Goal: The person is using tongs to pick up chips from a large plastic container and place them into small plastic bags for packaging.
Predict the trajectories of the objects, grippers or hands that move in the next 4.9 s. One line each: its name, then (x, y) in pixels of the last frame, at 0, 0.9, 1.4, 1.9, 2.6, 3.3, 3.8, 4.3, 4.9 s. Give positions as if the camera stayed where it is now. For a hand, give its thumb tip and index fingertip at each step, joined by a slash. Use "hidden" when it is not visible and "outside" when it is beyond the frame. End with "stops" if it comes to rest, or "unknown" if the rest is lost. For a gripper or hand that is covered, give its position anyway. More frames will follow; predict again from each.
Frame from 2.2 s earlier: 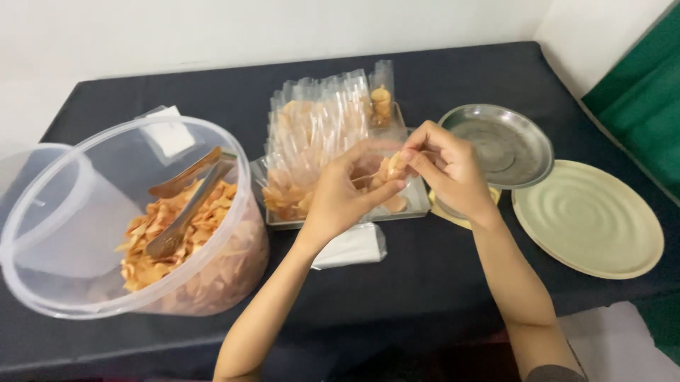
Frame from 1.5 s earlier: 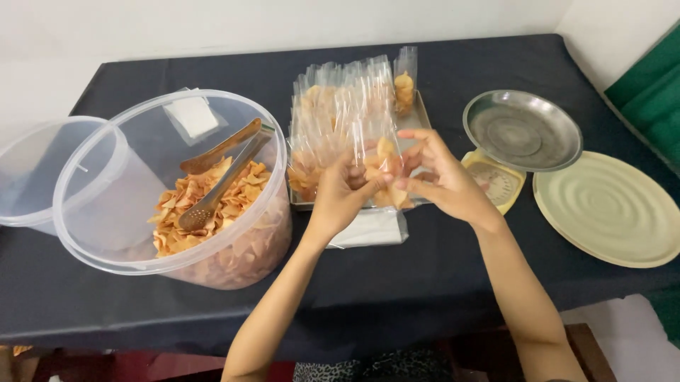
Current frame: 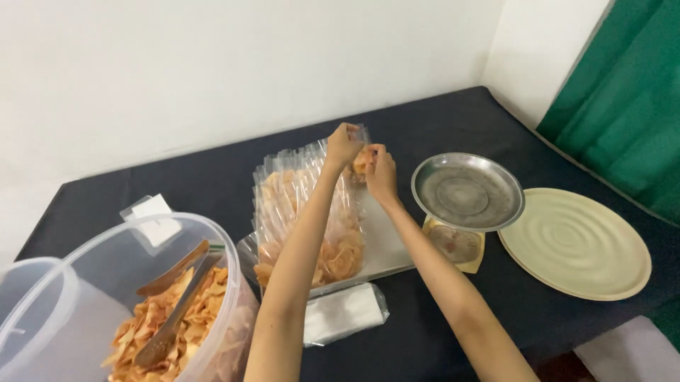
small clear bag filled with chips: (362, 158) (362, 165) (363, 165) (363, 166) (363, 166) (360, 172) stops
left hand: (361, 145)/(356, 129) (358, 158)/(353, 152) (352, 154)/(353, 153) (352, 155)/(350, 152) (350, 154)/(344, 148) (398, 225)/(385, 206) (338, 379)/(335, 345) (330, 345)/(333, 338) (328, 343)/(333, 335)
right hand: (371, 164)/(370, 149) (366, 177)/(366, 160) (370, 179)/(369, 165) (375, 181)/(375, 157) (374, 178)/(377, 157) (371, 226)/(365, 207) (349, 357)/(342, 351) (348, 339)/(340, 334) (345, 345)/(344, 340)

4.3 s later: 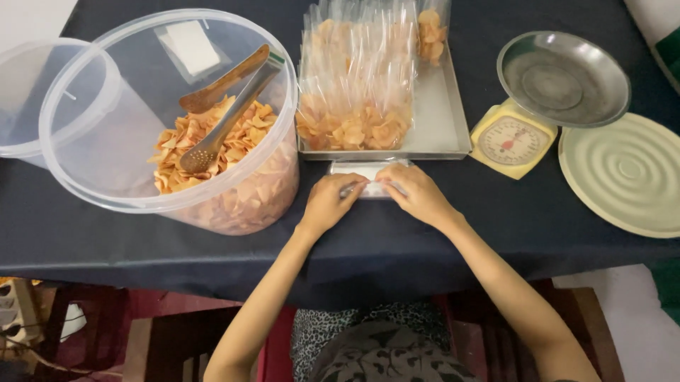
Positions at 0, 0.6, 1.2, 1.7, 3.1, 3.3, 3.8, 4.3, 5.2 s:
empty clear plastic bag: hidden (369, 181) (381, 171) (381, 173) (386, 139) (382, 148) (375, 165) (373, 168) (378, 173)
left hand: (365, 186)/(369, 182) (363, 185)/(369, 179) (372, 192)/(372, 180) (363, 179)/(369, 165) (385, 136)/(381, 110) (386, 139)/(382, 111) (382, 145)/(375, 147) (376, 144)/(371, 145) (385, 157)/(375, 157)
right hand: (383, 186)/(377, 179) (377, 192)/(378, 187) (405, 170)/(404, 173) (397, 168)/(396, 165) (393, 138)/(399, 112) (390, 139)/(392, 118) (387, 141)/(391, 123) (383, 141)/(386, 129) (384, 139)/(388, 139)

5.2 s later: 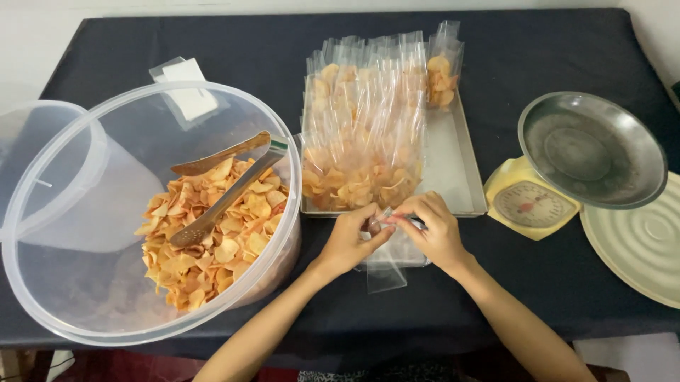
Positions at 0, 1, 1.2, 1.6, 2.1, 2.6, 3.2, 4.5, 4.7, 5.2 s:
empty clear plastic bag: (384, 250) (378, 252) (379, 252) (375, 253) (366, 251) (370, 279) (349, 356) outside outside outside
left hand: (391, 230)/(380, 230) (384, 226)/(383, 223) (390, 230)/(389, 218) (390, 226)/(393, 213) (390, 229)/(390, 212) (390, 292)/(387, 254) (351, 349)/(365, 326) outside outside outside/(289, 368)
right hand: (390, 214)/(395, 215) (385, 220)/(387, 216) (388, 215)/(389, 213) (389, 215)/(391, 214) (390, 224)/(391, 222) (395, 280)/(386, 277) outside/(343, 377) outside outside outside

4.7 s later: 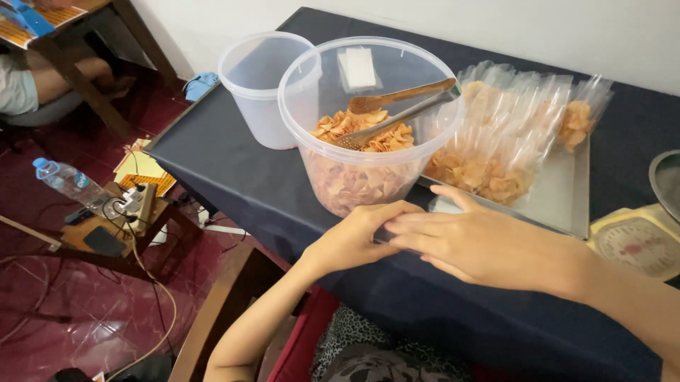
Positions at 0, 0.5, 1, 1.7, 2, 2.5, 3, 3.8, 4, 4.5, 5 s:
empty clear plastic bag: (391, 230) (407, 223) (410, 218) (419, 231) (470, 232) (489, 213) (483, 207) (436, 170) (439, 131) (396, 110) (386, 101)
left hand: (412, 243)/(425, 220) (418, 238)/(422, 215) (423, 232)/(429, 210) (434, 233)/(438, 214) (480, 247)/(489, 224) (489, 222)/(497, 203) (487, 213)/(496, 186) (448, 173)/(456, 150) (436, 117)/(453, 102) (392, 117)/(406, 91) (399, 116)/(401, 100)
right hand: (424, 258)/(390, 239) (421, 259)/(390, 229) (421, 256)/(389, 226) (432, 265)/(400, 233) (465, 279)/(449, 235) (483, 259)/(466, 215) (472, 228)/(459, 205) (430, 218)/(416, 168) (415, 169)/(411, 123) (401, 143)/(393, 127) (389, 117)/(367, 95)

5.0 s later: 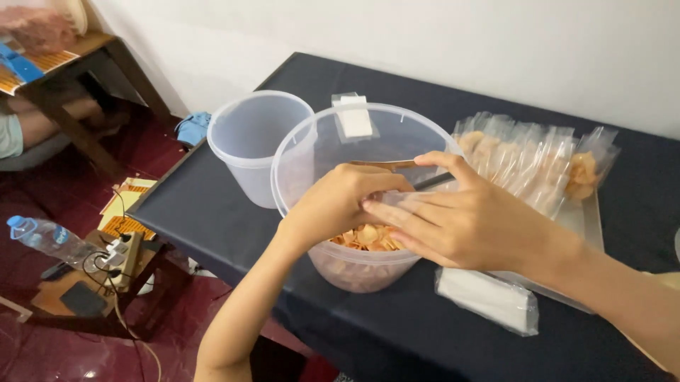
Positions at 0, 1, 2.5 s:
right hand: (395, 223)/(370, 205) (402, 248)/(372, 203) (381, 247)/(368, 218)

